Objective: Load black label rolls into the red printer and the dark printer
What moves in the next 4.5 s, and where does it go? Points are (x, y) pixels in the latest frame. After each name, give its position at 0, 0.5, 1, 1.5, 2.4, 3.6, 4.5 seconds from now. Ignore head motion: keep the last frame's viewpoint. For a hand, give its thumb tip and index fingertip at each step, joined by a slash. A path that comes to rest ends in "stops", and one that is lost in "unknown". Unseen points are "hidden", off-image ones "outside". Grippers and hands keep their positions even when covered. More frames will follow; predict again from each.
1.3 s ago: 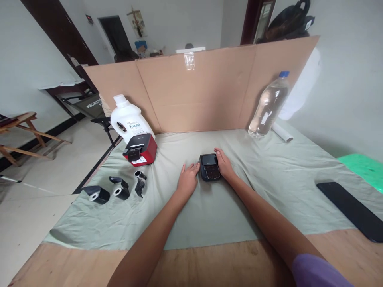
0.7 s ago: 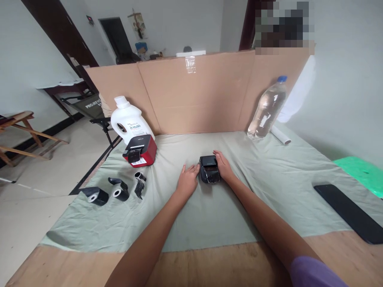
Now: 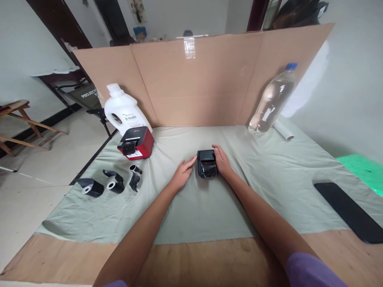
black label roll: hidden hidden (206, 155) (207, 152) (194, 151) (108, 202) (120, 198)
left hand: (191, 169)/(198, 156) (195, 160)/(199, 147) (200, 148)/(202, 147) (203, 144)/(204, 154) (191, 157)/(187, 157) (109, 205)/(107, 209) (91, 194)/(81, 194)
right hand: (216, 148)/(211, 146) (216, 148)/(215, 139) (218, 147)/(218, 139) (220, 146)/(218, 139) (224, 144)/(219, 141) (220, 144)/(218, 144) (219, 144)/(217, 145)

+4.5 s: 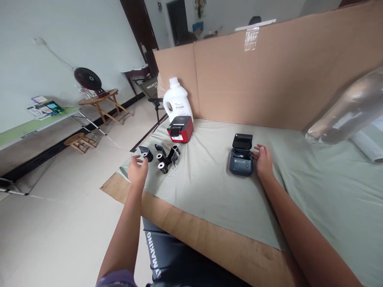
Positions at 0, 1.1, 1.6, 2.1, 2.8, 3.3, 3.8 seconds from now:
black label roll: (160, 156) (160, 156) (155, 152) (210, 137) (238, 144) (243, 144) (240, 154)
left hand: (147, 159)/(142, 157) (148, 159)/(138, 154) (157, 152)/(155, 147) (210, 123)/(214, 132) (241, 141)/(237, 144) (243, 153)/(236, 143) (245, 175)/(233, 158)
right hand: (261, 145)/(256, 146) (261, 146)/(256, 146) (261, 145)/(256, 146) (258, 140)/(255, 137) (244, 147)/(239, 141) (247, 146)/(243, 143) (245, 153)/(240, 150)

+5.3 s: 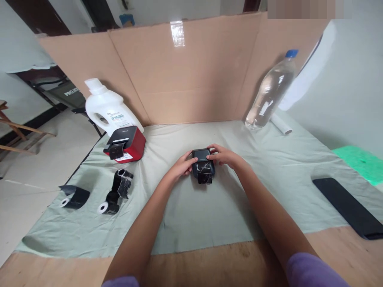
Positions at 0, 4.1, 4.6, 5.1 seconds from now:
dark label printer: (203, 164) (273, 143) stops
red label printer: (126, 144) (194, 153) stops
left hand: (200, 156)/(195, 150) (182, 156)/(181, 141) (181, 153)/(180, 141) (176, 153)/(181, 142)
right hand: (208, 157)/(207, 149) (193, 167)/(205, 142) unknown

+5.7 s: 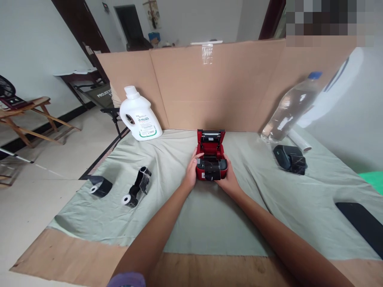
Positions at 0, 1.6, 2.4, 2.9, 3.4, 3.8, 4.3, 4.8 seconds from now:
red label printer: (211, 159) (207, 151) (205, 155) (209, 155) (211, 158) stops
black label roll: (130, 200) (130, 200) (129, 199) (140, 158) (209, 147) (209, 153) stops
black label roll: (211, 159) (110, 162) (124, 175) stops
left hand: (196, 157)/(204, 154) (194, 155)/(202, 149) (192, 157)/(202, 149) (198, 157)/(204, 150) (197, 158)/(199, 149) (203, 165)/(202, 156) (209, 171)/(212, 165) (200, 160)/(205, 151)
right hand: (210, 174)/(222, 153) (112, 168)/(103, 164) (126, 191)/(117, 193) (138, 162)/(143, 160) (212, 148)/(210, 148) (213, 149)/(208, 148) stops

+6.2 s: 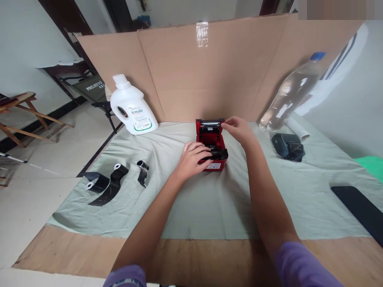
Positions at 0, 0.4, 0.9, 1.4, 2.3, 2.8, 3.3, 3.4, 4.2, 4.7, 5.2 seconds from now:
dark label printer: (287, 146) (287, 146) (287, 146) (287, 146) (287, 146) (287, 146) (287, 146) (287, 146) (289, 147) (224, 158) (215, 162)
red label printer: (212, 149) (212, 152) (210, 151) (211, 151) (211, 151) (140, 134) (141, 136) stops
left hand: (210, 159)/(213, 157) (208, 161)/(210, 161) (196, 145)/(196, 141) (198, 148)/(199, 142) (199, 152)/(204, 143) (131, 134)/(136, 133) (130, 135)/(134, 136) (130, 135)/(134, 135) (238, 215)/(248, 199) (239, 230)/(248, 209) (230, 209)/(235, 206)
right hand: (221, 125)/(220, 125) (223, 135)/(223, 137) (224, 145)/(226, 135) (223, 146)/(225, 137) (215, 164)/(221, 142) (141, 146)/(152, 123) (141, 146)/(149, 127) (142, 146)/(149, 129) (278, 135)/(289, 132) (214, 156)/(221, 146) (207, 152)/(216, 142)

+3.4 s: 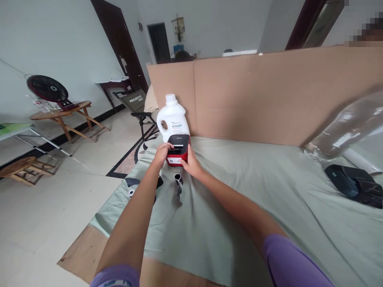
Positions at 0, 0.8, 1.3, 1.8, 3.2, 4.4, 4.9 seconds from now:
dark label printer: (354, 184) (360, 186) (271, 187) (260, 190) stops
left hand: (171, 148)/(173, 148) (300, 268)/(311, 248) outside/(314, 263) (293, 259)/(297, 256) (238, 190)/(243, 179) stops
right hand: (180, 159)/(187, 143) (341, 168)/(356, 166) (258, 182)/(265, 171) (251, 177)/(259, 165) (272, 180)/(272, 166) stops

